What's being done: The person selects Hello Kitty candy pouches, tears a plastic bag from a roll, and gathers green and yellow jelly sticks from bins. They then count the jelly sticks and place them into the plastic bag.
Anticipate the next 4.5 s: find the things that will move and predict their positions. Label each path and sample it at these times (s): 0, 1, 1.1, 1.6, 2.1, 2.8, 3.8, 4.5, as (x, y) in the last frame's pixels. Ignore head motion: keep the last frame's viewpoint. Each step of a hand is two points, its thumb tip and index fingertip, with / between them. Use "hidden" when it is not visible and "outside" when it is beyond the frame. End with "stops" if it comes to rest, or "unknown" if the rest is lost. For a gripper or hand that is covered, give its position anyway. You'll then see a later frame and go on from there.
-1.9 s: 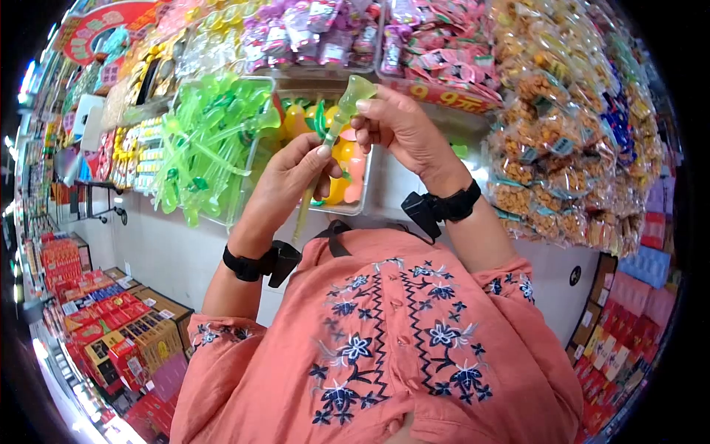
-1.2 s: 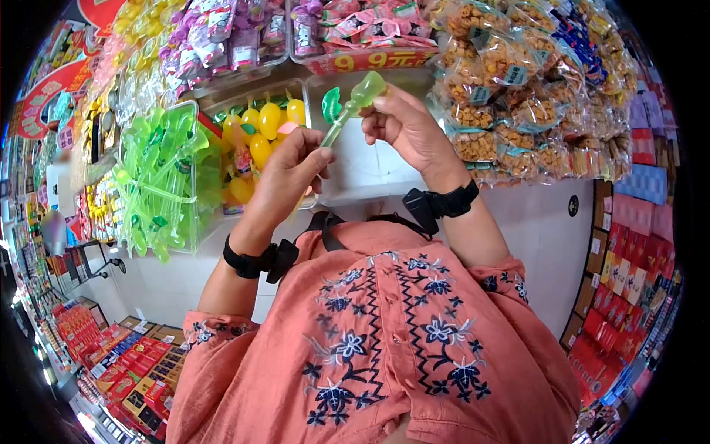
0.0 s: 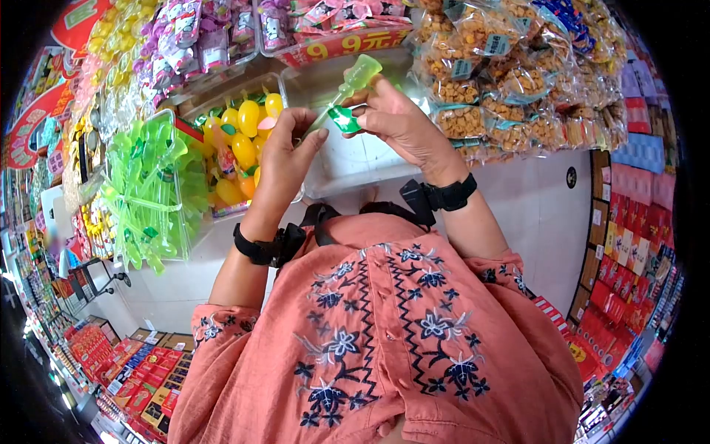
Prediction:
green rose-shaped jelly stick: (317, 123) (337, 116) (338, 116) (350, 114) (358, 109) (356, 106) stops
left hand: (325, 133)/(315, 122) (343, 123)/(341, 120) (344, 121)/(342, 118) (354, 120)/(347, 110) (359, 116)/(358, 107) (356, 109)/(358, 99) (361, 104)/(359, 98) (357, 90)/(358, 90)
right hand: (363, 116)/(348, 82) (374, 108)/(365, 83) (374, 108)/(365, 83) (372, 111)/(372, 106) (376, 118)/(377, 119) (375, 124)/(379, 122) (372, 121)/(374, 119) (371, 113)/(378, 114)

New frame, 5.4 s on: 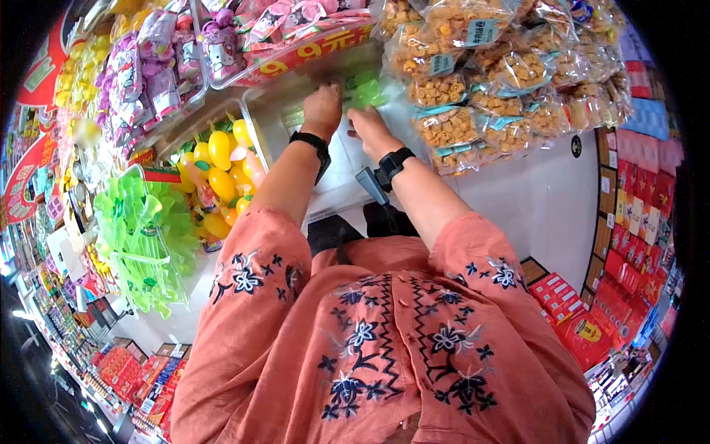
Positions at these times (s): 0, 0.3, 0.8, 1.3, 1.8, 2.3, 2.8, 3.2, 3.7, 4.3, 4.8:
green rose-shaped jelly stick: (132, 259) (132, 259) (132, 259) (132, 259) (115, 296) (181, 245) (284, 153) (334, 122) (337, 117) (329, 129) hidden
left hand: (335, 96)/(334, 92) (337, 100)/(332, 88) (157, 223)/(140, 211) (116, 278)/(108, 271) (116, 296)/(109, 298) (185, 249)/(169, 246) (287, 160)/(283, 151) (344, 123)/(339, 116) (343, 124)/(343, 112) (365, 138)/(346, 119) (211, 248)/(196, 236)
right hand: (346, 112)/(350, 110) (348, 112)/(349, 110) (281, 139)/(274, 134) (189, 233)/(192, 230) (170, 270)/(174, 257) (178, 235)/(176, 224) (311, 141)/(302, 140) (362, 122)/(357, 118) (363, 120)/(363, 119) (363, 118)/(354, 118) (255, 153)/(246, 156)

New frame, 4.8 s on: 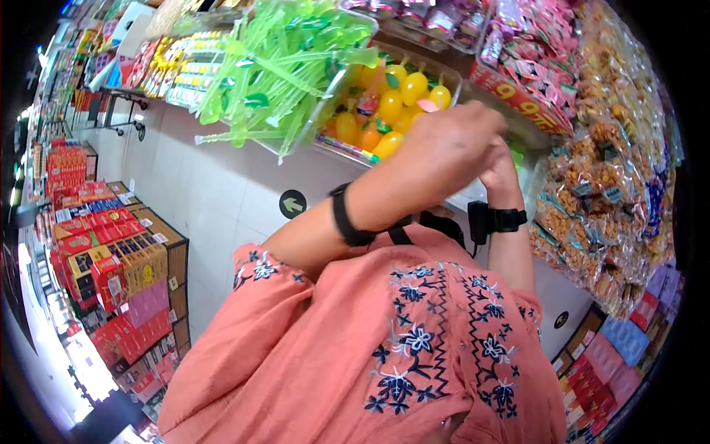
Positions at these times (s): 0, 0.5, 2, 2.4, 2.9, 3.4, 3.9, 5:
green rose-shaped jelly stick: (251, 133) (251, 133) (293, 93) (404, 98) (476, 144) (499, 161) (487, 165) (482, 159)
left hand: (495, 149)/(492, 131) (201, 133)/(195, 130) (190, 104)/(206, 97) (315, 82)/(317, 73) (478, 161)/(490, 142) (502, 167)/(498, 164) (493, 174)/(489, 168) (487, 168)/(488, 162)
right hand: (481, 126)/(470, 119) (422, 106)/(408, 105) (390, 83)/(363, 82) (520, 122)/(493, 109) (552, 178)/(532, 165) (539, 192)/(525, 186) (508, 187)/(507, 186) (506, 182)/(503, 180)

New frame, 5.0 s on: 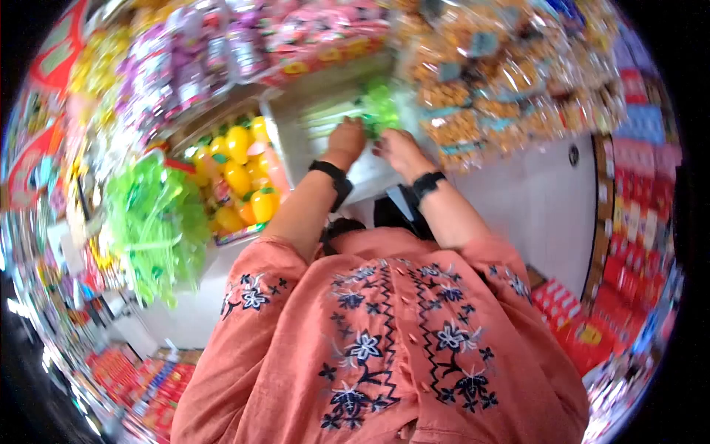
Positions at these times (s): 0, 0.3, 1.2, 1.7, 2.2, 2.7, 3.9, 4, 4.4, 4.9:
green rose-shaped jelly stick: (152, 220) (152, 220) (149, 229) (145, 225) (141, 199) (175, 195) (323, 148) (325, 146) (331, 143) (346, 138)
left hand: (359, 132)/(357, 125) (308, 139)/(301, 130) (153, 264)/(147, 257) (141, 252)/(133, 245) (133, 258)/(129, 249) (154, 247)/(144, 237) (303, 168)/(302, 159) (305, 166)/(303, 158) (315, 159)/(314, 152) (340, 146)/(339, 141)
right hand: (381, 131)/(379, 130) (326, 133)/(318, 138) (154, 202)/(157, 194) (144, 196)/(145, 187) (154, 156)/(159, 152) (215, 140)/(214, 143) (385, 126)/(376, 126) (386, 126)/(376, 124) (390, 126)/(380, 119) (389, 136)/(385, 135)

